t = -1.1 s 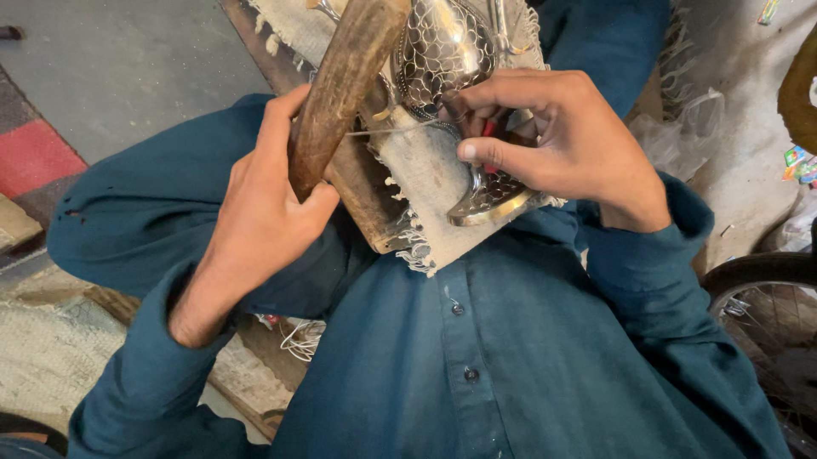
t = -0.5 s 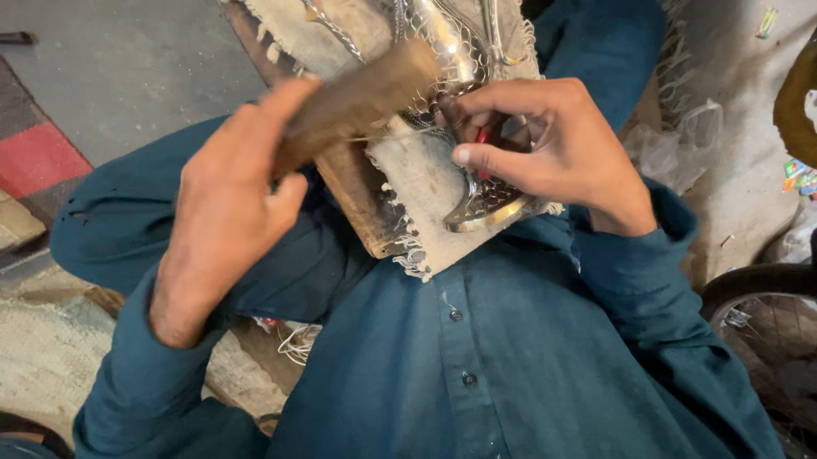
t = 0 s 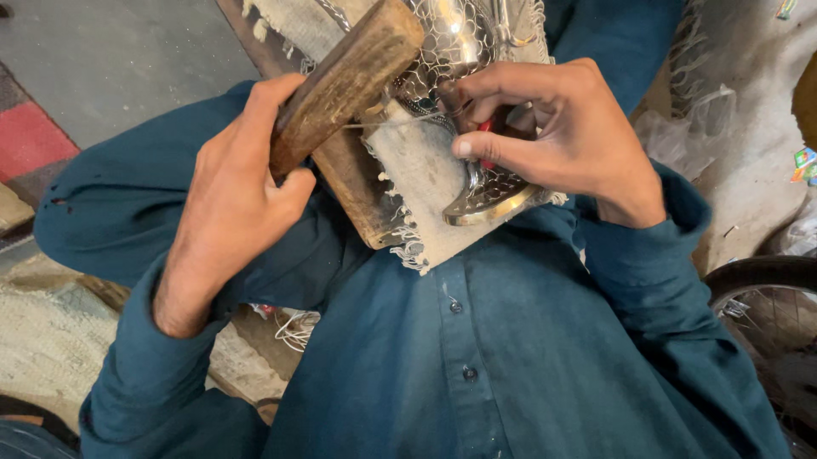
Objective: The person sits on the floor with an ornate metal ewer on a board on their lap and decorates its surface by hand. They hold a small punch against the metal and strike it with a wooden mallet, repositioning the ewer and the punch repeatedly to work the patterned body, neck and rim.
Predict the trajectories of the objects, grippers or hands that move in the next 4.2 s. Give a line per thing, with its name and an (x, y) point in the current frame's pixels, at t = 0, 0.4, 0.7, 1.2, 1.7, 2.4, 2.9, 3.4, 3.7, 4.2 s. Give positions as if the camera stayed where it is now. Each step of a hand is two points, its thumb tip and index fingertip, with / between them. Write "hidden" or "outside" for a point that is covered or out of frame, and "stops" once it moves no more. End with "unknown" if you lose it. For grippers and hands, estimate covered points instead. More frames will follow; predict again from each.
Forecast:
wooden mallet: (332, 96) (302, 77) (335, 112) (334, 105) (300, 74) (325, 97) (216, 76) (334, 69) (365, 80) (392, 43)
small metal punch with red tape: (463, 117) (463, 116) (464, 120) (467, 117) (464, 115) (465, 115) (540, 106) (512, 122) (510, 131) (508, 132)
left hand: (301, 166)/(296, 75) (306, 152)/(277, 62) (304, 157)/(303, 65) (303, 152)/(300, 58) (301, 152)/(308, 59) (288, 141)/(293, 34) (287, 176)/(248, 86) (313, 156)/(300, 79) (307, 145)/(327, 45) (327, 108)/outside
right hand: (460, 146)/(457, 99) (461, 143)/(460, 95) (461, 145)/(459, 95) (460, 145)/(458, 94) (463, 142)/(459, 92) (462, 143)/(457, 93) (522, 126)/(534, 80) (502, 144)/(511, 108) (500, 150)/(513, 115) (500, 152)/(510, 115)

